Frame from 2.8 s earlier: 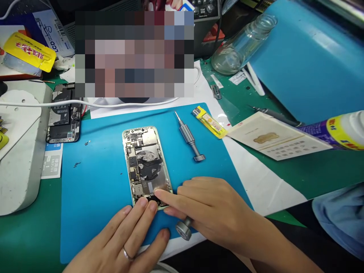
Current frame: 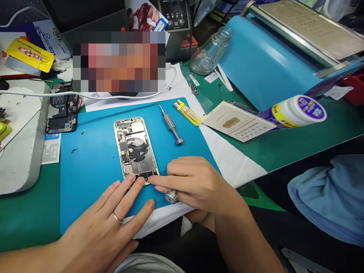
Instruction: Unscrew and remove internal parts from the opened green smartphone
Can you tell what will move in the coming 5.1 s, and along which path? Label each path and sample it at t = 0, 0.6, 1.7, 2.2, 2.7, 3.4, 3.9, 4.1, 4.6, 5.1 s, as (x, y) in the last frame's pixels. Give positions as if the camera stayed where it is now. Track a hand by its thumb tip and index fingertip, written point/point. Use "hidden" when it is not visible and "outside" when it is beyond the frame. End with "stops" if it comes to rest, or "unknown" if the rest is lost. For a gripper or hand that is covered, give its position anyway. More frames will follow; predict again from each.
gray precision screwdriver with cross-marked cap: (172, 196) (198, 174) (212, 140) (208, 146) (196, 131) (196, 132) (196, 139) (199, 144) (188, 156) (171, 167)
left hand: (144, 238)/(154, 202) (141, 236)/(154, 204) (140, 236)/(155, 203) (139, 236)/(154, 202) (114, 212)/(151, 196) (125, 220)/(149, 198) (131, 224)/(145, 198) (134, 226)/(149, 194) (130, 223)/(151, 196) (138, 230)/(151, 195)
right hand: (159, 181)/(152, 184) (178, 172)/(165, 167) (200, 144)/(215, 117) (189, 149)/(221, 119) (183, 132)/(198, 107) (179, 135)/(193, 110) (179, 141)/(196, 115) (181, 147)/(198, 124) (165, 164)/(188, 137) (160, 175)/(187, 155)

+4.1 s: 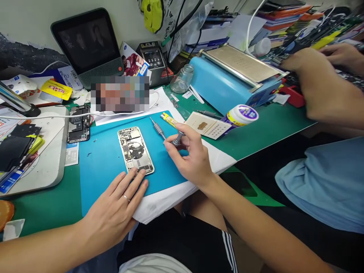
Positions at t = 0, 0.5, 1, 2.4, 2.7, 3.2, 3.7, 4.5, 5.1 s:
gray precision screwdriver with cross-marked cap: (177, 140) (168, 145) (158, 152) (158, 152) (158, 153) (156, 153) (156, 155) (159, 152) (161, 149)
left hand: (140, 213)/(149, 183) (136, 210)/(151, 184) (144, 215)/(151, 184) (144, 215)/(152, 184) (146, 215)/(152, 184) (139, 213)/(151, 185) (128, 214)/(150, 184) stops
right hand: (168, 145)/(173, 127) (157, 155)/(164, 133) (154, 163)/(161, 140) (156, 159)/(153, 143) (155, 161)/(155, 142) (157, 158)/(153, 143) (155, 161)/(153, 148) (158, 158)/(157, 137) (161, 159)/(166, 131)

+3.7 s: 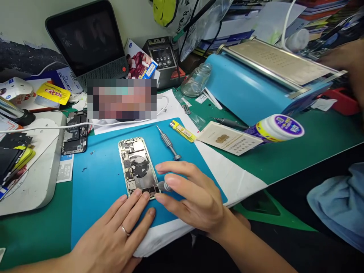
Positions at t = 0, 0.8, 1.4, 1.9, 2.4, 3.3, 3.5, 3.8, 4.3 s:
gray precision screwdriver with cross-marked cap: (164, 186) (168, 182) (171, 177) (179, 173) (174, 178) (158, 198) (157, 197) (156, 199) (159, 197)
left hand: (127, 242)/(154, 210) (127, 244)/(154, 211) (128, 242)/(156, 212) (130, 242)/(156, 211) (133, 243)/(155, 212) (142, 251)/(155, 212) (144, 251)/(156, 212) (139, 250)/(155, 211) (128, 245)/(154, 210)
right hand: (162, 189)/(161, 182) (165, 184)/(167, 168) (170, 184)/(179, 159) (169, 182)/(187, 152) (164, 188)/(179, 158) (159, 203)/(156, 193) (158, 201)/(153, 191) (155, 200)/(148, 198) (160, 200)/(151, 192)

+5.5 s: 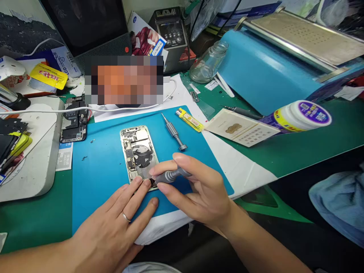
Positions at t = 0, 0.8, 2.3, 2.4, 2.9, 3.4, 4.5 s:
gray precision screwdriver with cross-marked cap: (169, 176) (169, 177) (193, 194) (179, 197) (172, 195) (173, 193) (169, 191)
left hand: (147, 239)/(158, 200) (147, 240)/(159, 200) (134, 232)/(158, 202) (134, 232)/(158, 201) (134, 232)/(157, 202) (133, 231)/(158, 200) (126, 232)/(156, 201)
right hand: (161, 184)/(177, 157) (166, 184)/(175, 158) (176, 181)/(168, 182) (167, 187)/(155, 179) (160, 185)/(153, 178) (161, 183)/(153, 178) (159, 182)/(149, 177)

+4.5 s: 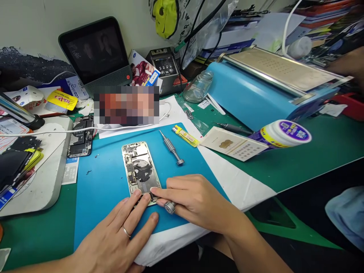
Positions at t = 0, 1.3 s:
gray precision screwdriver with cross-marked cap: (170, 206) (179, 214)
right hand: (159, 196)/(150, 191) (169, 193)/(155, 201)

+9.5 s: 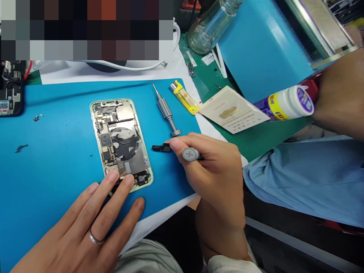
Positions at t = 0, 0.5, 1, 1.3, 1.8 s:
right hand: (173, 143)/(167, 155) (176, 148)/(164, 152) (171, 149)/(162, 146) (172, 149)/(162, 147) (175, 151)/(162, 145)

